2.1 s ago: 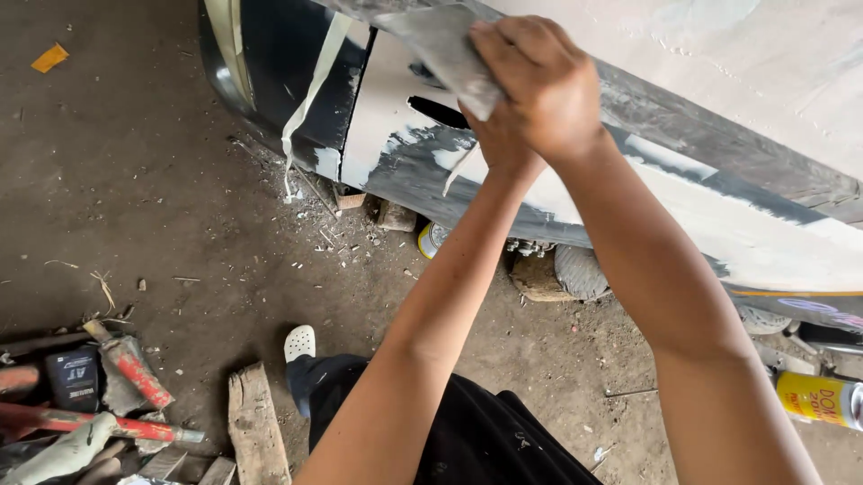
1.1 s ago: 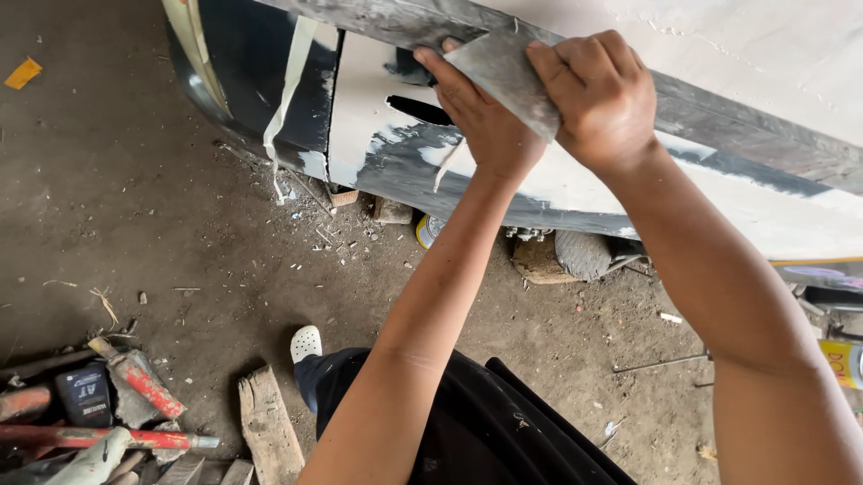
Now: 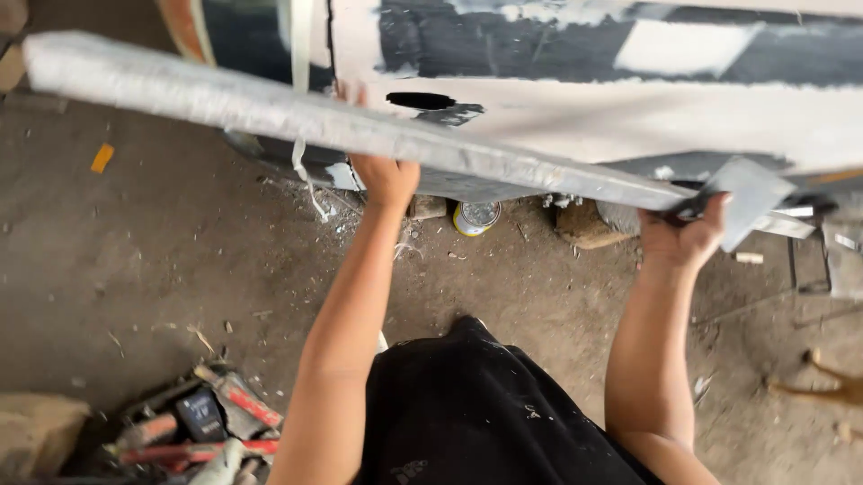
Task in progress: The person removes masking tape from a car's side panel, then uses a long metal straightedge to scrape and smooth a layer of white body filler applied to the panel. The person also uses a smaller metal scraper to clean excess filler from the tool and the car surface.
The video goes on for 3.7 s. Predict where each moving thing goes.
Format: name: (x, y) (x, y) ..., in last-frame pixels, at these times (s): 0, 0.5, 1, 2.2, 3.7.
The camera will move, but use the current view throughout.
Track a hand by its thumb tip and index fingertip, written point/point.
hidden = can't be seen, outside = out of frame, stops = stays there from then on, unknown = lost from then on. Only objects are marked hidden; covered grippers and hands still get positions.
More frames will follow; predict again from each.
long rectangular metal tube straightedge: (438, 148) (426, 216) (507, 113) (586, 203) (687, 263)
wide metal scraper with black grip: (742, 197) (664, 300) (626, 312) (571, 303) outside
left hand: (407, 122)/(371, 90) (530, 122)/(587, 62) (698, 83)/(775, 20) (661, 308)/(682, 287) (682, 285)/(674, 263)
right hand: (733, 195)/(707, 172) (663, 296)/(641, 282) (630, 308)/(611, 292) (574, 303)/(557, 284) outside

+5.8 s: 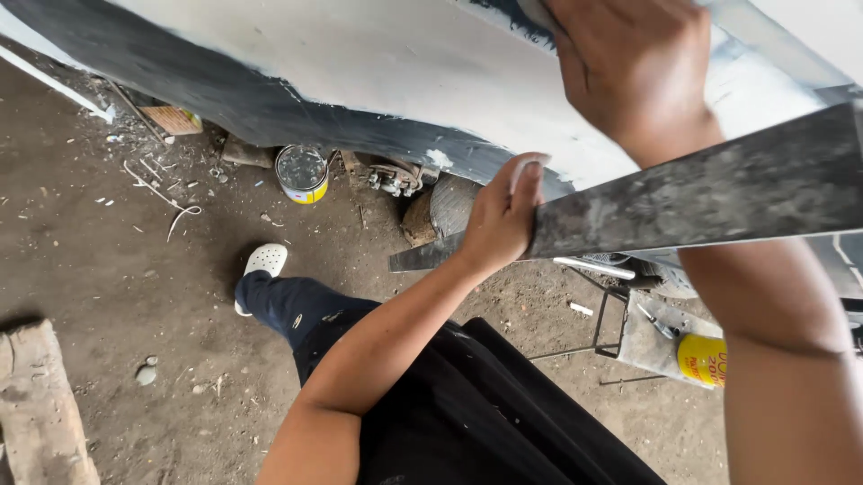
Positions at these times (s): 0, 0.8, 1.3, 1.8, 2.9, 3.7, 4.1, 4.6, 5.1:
long rectangular metal tube straightedge: (607, 216) (257, 287) outside outside outside outside stops
wide metal scraper with black grip: hidden (454, 208) (278, 274) (89, 270) outside outside outside outside outside
left hand: (536, 168)/(546, 153) (311, 274)/(279, 237) outside outside outside outside outside outside outside

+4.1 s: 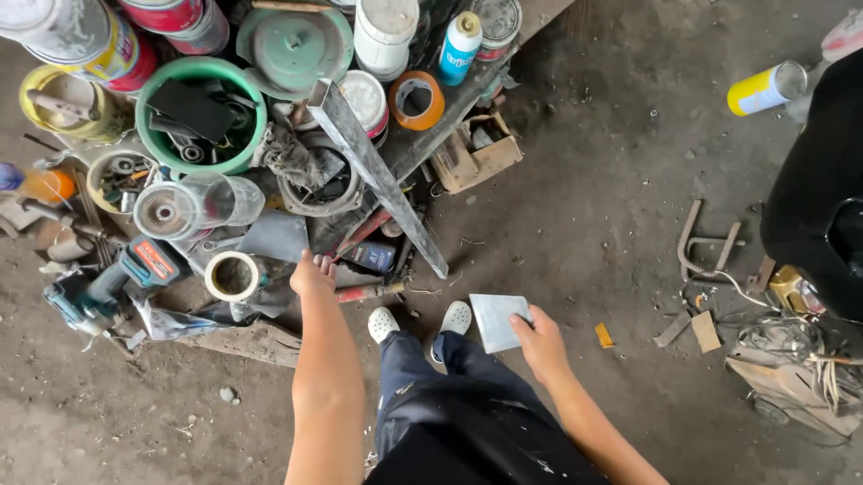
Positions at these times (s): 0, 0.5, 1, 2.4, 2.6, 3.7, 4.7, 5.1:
wide metal scraper with black grip: (500, 322) (444, 331) (477, 370) (568, 318) (583, 312) (592, 367) (568, 300) (574, 290)
gray metal scraper blade: (276, 237) (325, 315) (412, 368) (502, 294) (490, 286) (481, 310) (504, 345) (500, 332)
left hand: (302, 247)/(311, 254) (308, 351)/(309, 350) (414, 388)/(423, 351) (564, 328)/(526, 290) (533, 318)/(526, 292) (535, 324)/(508, 309) (556, 335)/(531, 315) (562, 331)/(541, 311)
right hand: (513, 317)/(511, 311) (460, 325)/(450, 307) (478, 361)/(458, 355) (590, 314)/(569, 302) (600, 305)/(572, 291) (604, 354)/(586, 355) (586, 302)/(564, 301) (592, 285)/(556, 251)

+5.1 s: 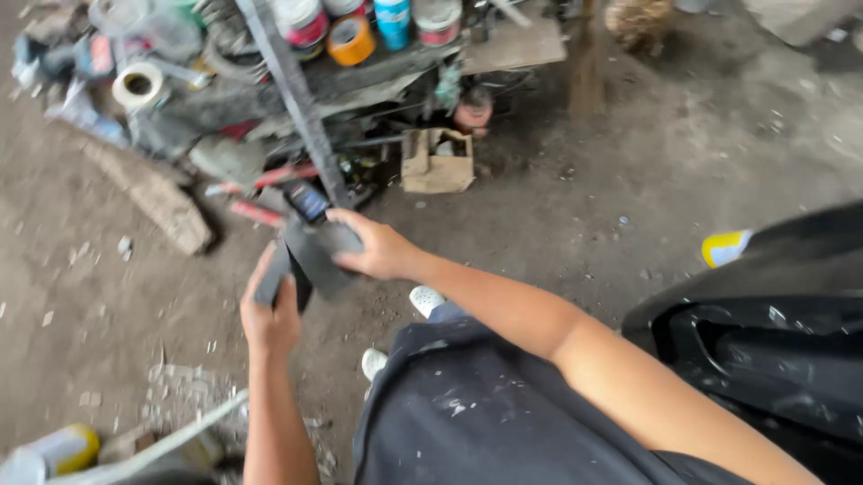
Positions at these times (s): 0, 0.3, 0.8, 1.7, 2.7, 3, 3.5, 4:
wide metal scraper with black grip: (324, 252) (306, 177) (291, 233) (165, 282) (226, 244) (245, 291) (205, 254) (232, 245)
gray metal scraper blade: (278, 275) (276, 232) (327, 264) (170, 330) (162, 256) (214, 259) hidden hidden
left hand: (285, 278)/(275, 249) (271, 240)/(260, 208) (204, 281)/(216, 270) (217, 299)/(218, 285) (115, 264)/(126, 202) (196, 254)/(205, 220) (164, 255)/(211, 225) (184, 243)/(233, 220)
right hand: (339, 255)/(333, 212) (321, 199)/(317, 150) (312, 243)/(298, 238) (192, 298)/(179, 300) (264, 239)/(245, 247) (255, 288)/(255, 269) (227, 275)/(225, 267) (237, 259)/(237, 245)

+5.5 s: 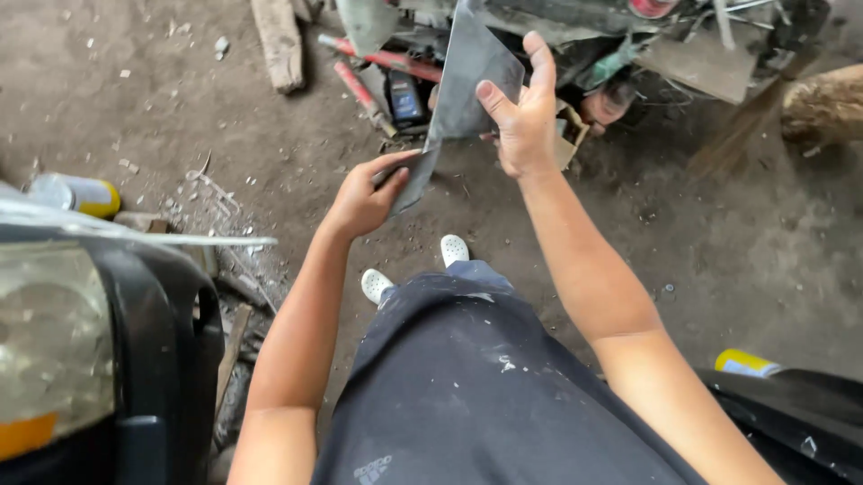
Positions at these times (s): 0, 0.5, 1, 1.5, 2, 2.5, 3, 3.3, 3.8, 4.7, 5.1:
wide metal scraper with black grip: (475, 81) (437, 211) (374, 209) (263, 237) (267, 241) (282, 289) (245, 253) (72, 228) outside outside outside
gray metal scraper blade: (413, 175) (375, 145) (412, 228) (261, 287) (251, 285) (276, 332) (199, 363) outside outside outside outside
left hand: (404, 170)/(413, 150) (393, 150)/(391, 136) (314, 190)/(328, 183) (266, 278)/(278, 280) (312, 320)/(288, 296) (285, 317)/(290, 301) (200, 365)/(218, 354) outside/(12, 372) outside outside outside
right hand: (469, 99)/(493, 49) (446, 196)/(433, 163) (385, 206)/(378, 202) (275, 234)/(257, 247) (273, 242)/(269, 256) (285, 280)/(274, 300) (243, 257)/(253, 265) (78, 236)/(91, 229) outside outside outside

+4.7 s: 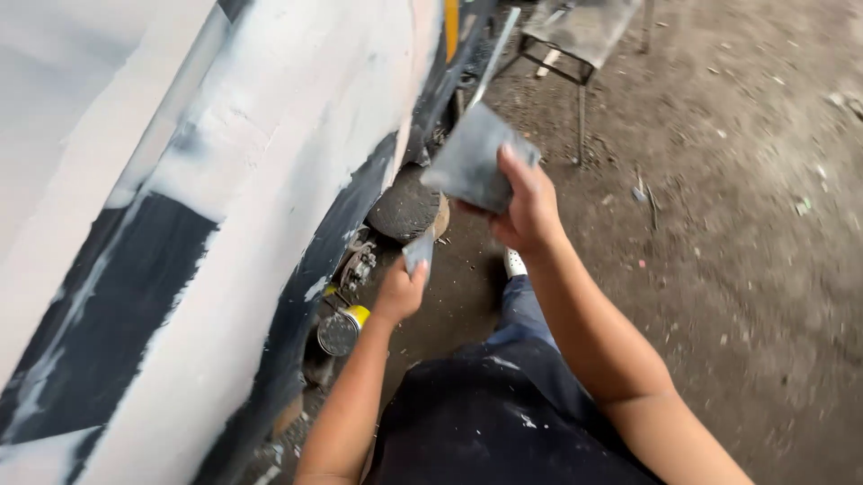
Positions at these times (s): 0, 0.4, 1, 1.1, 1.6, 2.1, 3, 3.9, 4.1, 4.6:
wide metal scraper with black grip: (479, 159) (382, 31) (334, 31) (332, 30) (318, 37) (308, 35) (320, 54) (558, 190) (540, 112) (635, 143)
gray metal scraper blade: (418, 251) (399, 222) (407, 218) (407, 220) (410, 220) (409, 236) (414, 244) (538, 231) (589, 212) (668, 108)
left hand: (421, 265)/(420, 261) (407, 231)/(402, 224) (414, 228)/(405, 211) (413, 228)/(405, 212) (416, 231)/(408, 215) (414, 247)/(409, 227) (424, 251)/(423, 246) (551, 219)/(515, 225) (599, 219)/(579, 220) (645, 184)/(634, 188)
right hand: (500, 161)/(482, 154) (404, 20)/(395, 18) (355, 20)/(347, 12) (355, 19)/(348, 9) (335, 28)/(326, 13) (323, 21)/(307, 5) (341, 41)/(324, 33) (565, 183)/(531, 182) (548, 107)/(509, 86) (641, 101)/(627, 115)

